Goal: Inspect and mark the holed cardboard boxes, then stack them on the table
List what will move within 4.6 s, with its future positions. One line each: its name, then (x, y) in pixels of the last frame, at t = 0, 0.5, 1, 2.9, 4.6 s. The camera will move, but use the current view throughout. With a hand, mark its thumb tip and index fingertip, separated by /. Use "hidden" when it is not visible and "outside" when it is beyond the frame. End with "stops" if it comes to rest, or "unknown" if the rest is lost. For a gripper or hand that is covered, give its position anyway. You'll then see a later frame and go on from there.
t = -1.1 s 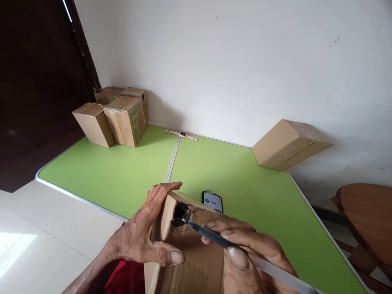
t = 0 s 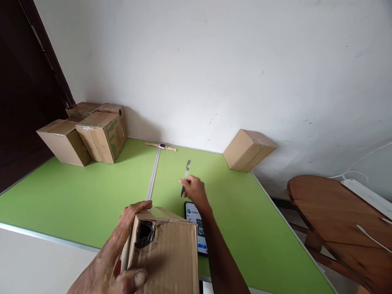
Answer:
long plain cardboard box: (165, 253) (159, 252) (150, 260) (155, 283) (346, 291)
black and clear pen: (186, 178) (171, 180) stops
black smartphone: (197, 228) (197, 228) (193, 231) (234, 251) (175, 221)
left hand: (142, 233)/(148, 203) (132, 256)/(137, 203) (129, 229)/(136, 194) (130, 262)/(142, 216) (266, 247)/(256, 176)
right hand: (180, 174)/(184, 183) (179, 191)/(185, 195) (187, 232)/(199, 229) (276, 234)/(215, 218) unknown

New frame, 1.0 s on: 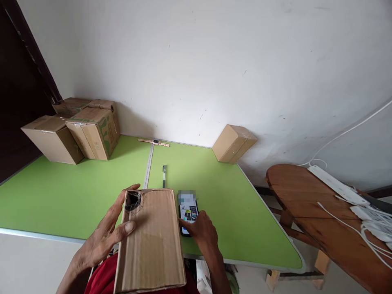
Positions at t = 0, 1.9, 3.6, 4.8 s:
long plain cardboard box: (151, 240) (157, 256) (301, 239) (256, 171)
black smartphone: (188, 213) (222, 224) (170, 212) (170, 212)
left hand: (130, 217)/(134, 187) (132, 246)/(140, 206) (246, 215)/(240, 162) (234, 173)/(232, 171)
right hand: (182, 219)/(192, 216) (255, 208)/(206, 201) unknown

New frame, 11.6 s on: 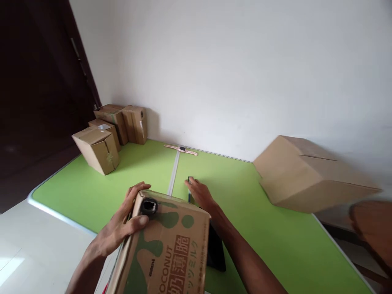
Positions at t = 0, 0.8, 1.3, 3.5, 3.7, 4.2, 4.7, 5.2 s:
green-printed coconut cardboard box: hidden (159, 259) (166, 254) (158, 248) (160, 248) (160, 250) (164, 247) (167, 242)
black and clear pen: (189, 190) (184, 196) (196, 192) (196, 240) (194, 240) (190, 239) (206, 228) (199, 187)
right hand: (185, 192)/(185, 186) (186, 186)/(181, 178) (162, 208)/(160, 211) (191, 221)/(187, 219) unknown

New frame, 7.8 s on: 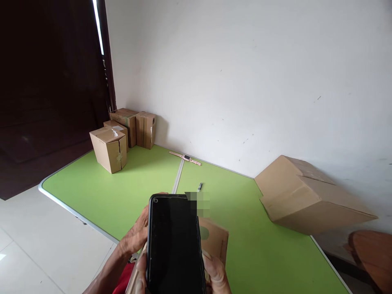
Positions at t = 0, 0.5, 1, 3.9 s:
green-printed coconut cardboard box: hidden hidden (170, 250) (382, 274)
black smartphone: (175, 247) hidden hidden (225, 211)

